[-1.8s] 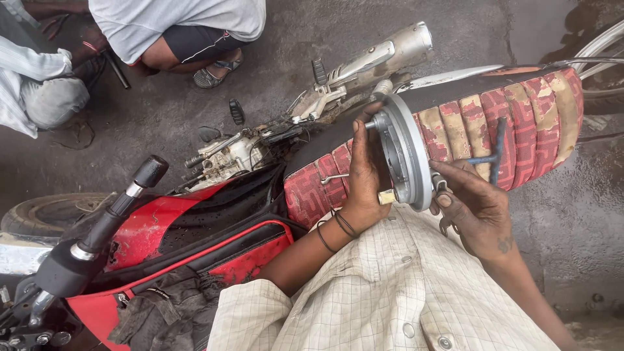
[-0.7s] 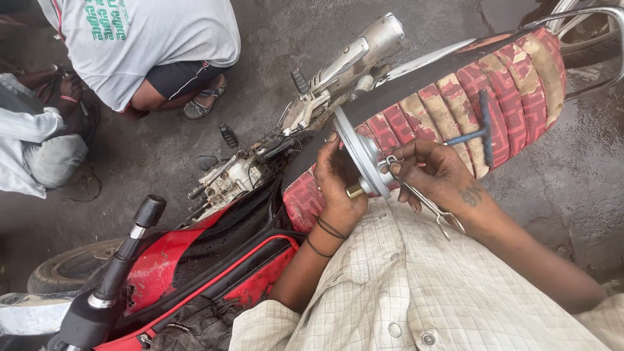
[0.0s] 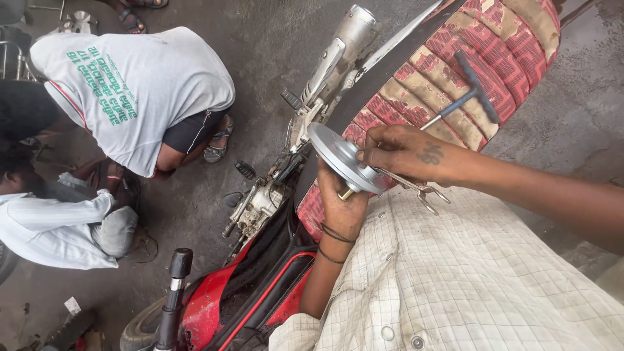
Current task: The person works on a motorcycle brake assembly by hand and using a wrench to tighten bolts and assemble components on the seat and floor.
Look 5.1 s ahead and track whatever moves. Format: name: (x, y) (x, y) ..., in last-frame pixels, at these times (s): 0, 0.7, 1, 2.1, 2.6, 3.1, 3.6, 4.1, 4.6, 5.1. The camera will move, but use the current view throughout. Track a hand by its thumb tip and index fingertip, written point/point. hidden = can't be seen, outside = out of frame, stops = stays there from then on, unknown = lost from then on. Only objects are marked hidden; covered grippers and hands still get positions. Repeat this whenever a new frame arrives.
silver round drum brake plate: (344, 160) (358, 161) (355, 161) (346, 171) stops
metal brake arm lever: (408, 184) (420, 176) (420, 186) (386, 179) (389, 183) (385, 185) stops
left hand: (319, 156)/(346, 141) (335, 149)/(355, 145) (337, 149)/(354, 143) (305, 159)/(313, 137) (305, 161)/(310, 139) (303, 162)/(309, 139) (303, 159)/(309, 140) (303, 158)/(309, 136) (304, 157)/(317, 137) (307, 157)/(319, 138)
right hand: (362, 156)/(373, 168) (378, 153)/(388, 168) (380, 157)/(386, 168) (394, 186)/(370, 163) (397, 196)/(371, 165) (396, 200)/(368, 169) (393, 199)/(368, 169) (398, 201)/(368, 169) (392, 201)/(370, 168) (392, 200)/(371, 170)

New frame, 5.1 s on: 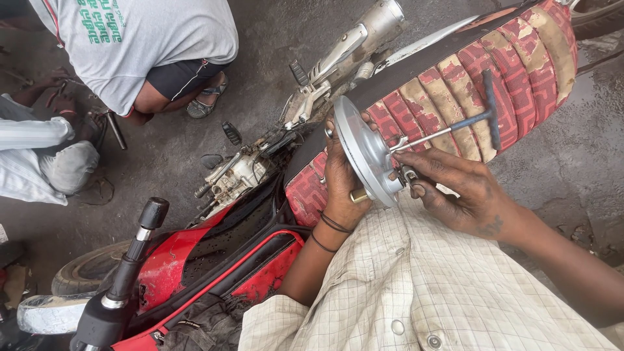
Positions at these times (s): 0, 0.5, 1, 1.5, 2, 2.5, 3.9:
silver round drum brake plate: (365, 152) (365, 138) (357, 122) (350, 134) (343, 119) (342, 130) (309, 177)
metal brake arm lever: (409, 175) (412, 165) (403, 149) (388, 153) (405, 166) (395, 164) (365, 193)
left hand: (332, 128)/(347, 112) (328, 114)/(352, 96) (323, 101)/(348, 86) (322, 121)/(351, 105) (328, 112)/(352, 94) (308, 107)/(340, 92) (269, 168)/(290, 150)
right hand: (416, 191)/(400, 156) (417, 183)/(396, 143) (408, 168)/(389, 122) (398, 160)/(375, 121) (416, 164)/(403, 133) (403, 172)/(386, 134) (390, 140)/(391, 133)

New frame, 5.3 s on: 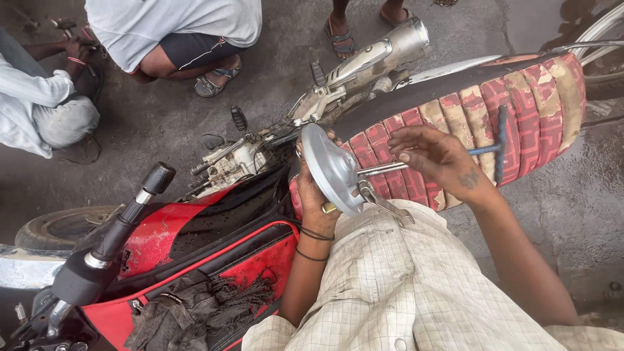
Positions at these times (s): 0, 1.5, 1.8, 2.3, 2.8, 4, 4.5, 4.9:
silver round drum brake plate: (331, 170) (355, 124) (375, 126) (408, 140) (420, 131) (417, 131) stops
metal brake arm lever: (386, 205) (373, 147) (392, 150) (416, 172) (416, 190) (414, 176) stops
left hand: (301, 149)/(322, 134) (347, 103)/(369, 103) (368, 101)/(392, 102) (400, 105)/(424, 114) (408, 147)/(398, 128) (409, 149)/(398, 138) (408, 152)/(397, 140) (407, 154)/(396, 139)
right hand: (401, 164)/(393, 142) (372, 159)/(375, 133) (387, 158)/(389, 139) (410, 173)/(417, 156) (411, 169)/(413, 160) (425, 154)/(418, 147) (419, 153)/(413, 161) (425, 150)/(416, 166)

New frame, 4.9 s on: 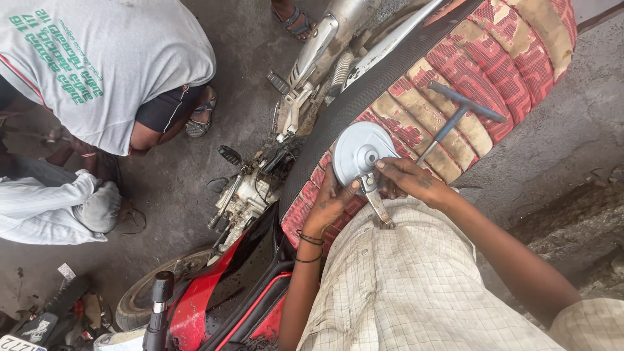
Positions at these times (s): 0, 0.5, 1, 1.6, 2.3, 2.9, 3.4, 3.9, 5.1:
silver round drum brake plate: (364, 154) (363, 155) (364, 156) (357, 167) (358, 168) (367, 168) (369, 167) (368, 166) (364, 153)
left hand: (360, 182)/(350, 162) (361, 182)/(348, 163) (362, 185)/(348, 160) (356, 187)/(331, 161) (360, 187)/(341, 157) (369, 190)/(342, 165) (373, 188)/(348, 164) (368, 189)/(342, 170) (368, 180)/(349, 154)
right hand: (379, 166)/(378, 181) (373, 169)/(379, 184) (375, 171)/(374, 183) (369, 180)/(371, 186) (366, 173)/(384, 184) (382, 180)/(383, 184) (382, 176)/(386, 186) (385, 179)/(383, 180) (380, 159)/(389, 182)

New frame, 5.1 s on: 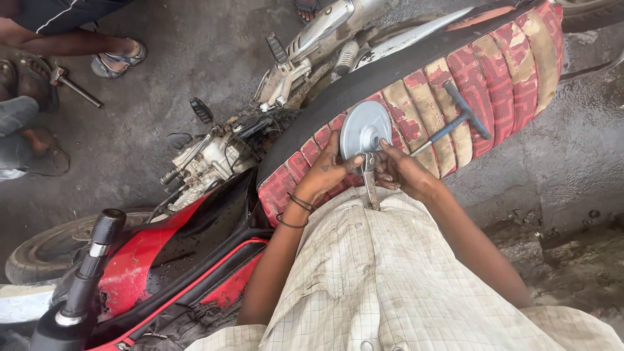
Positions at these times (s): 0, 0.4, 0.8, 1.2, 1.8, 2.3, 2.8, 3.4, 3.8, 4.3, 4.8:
right hand: (381, 142)/(384, 168) (381, 150)/(384, 163) (382, 148)/(380, 154) (379, 147)/(379, 152) (380, 147)/(378, 150) (380, 144)/(375, 149) (390, 151)/(386, 143) (387, 148)/(387, 150) (386, 149)/(383, 143) (383, 148)/(381, 148) (383, 151)/(375, 147)

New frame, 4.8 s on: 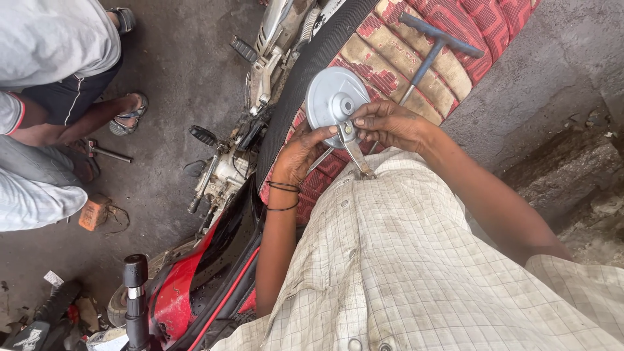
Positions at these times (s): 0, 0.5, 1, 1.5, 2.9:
silver round drum brake plate: (338, 102) (340, 102) (337, 101) (339, 104) (352, 109)
metal brake arm lever: (355, 150) (358, 150) (355, 148) (356, 151) (378, 153)
left hand: (332, 130)/(327, 115) (335, 131)/(327, 114) (334, 130)/(325, 111) (335, 131)/(327, 112) (354, 138)/(346, 109)
right hand: (359, 122)/(351, 121) (353, 115)/(354, 130) (352, 114)/(358, 132) (352, 115)/(358, 130) (377, 125)/(373, 128)

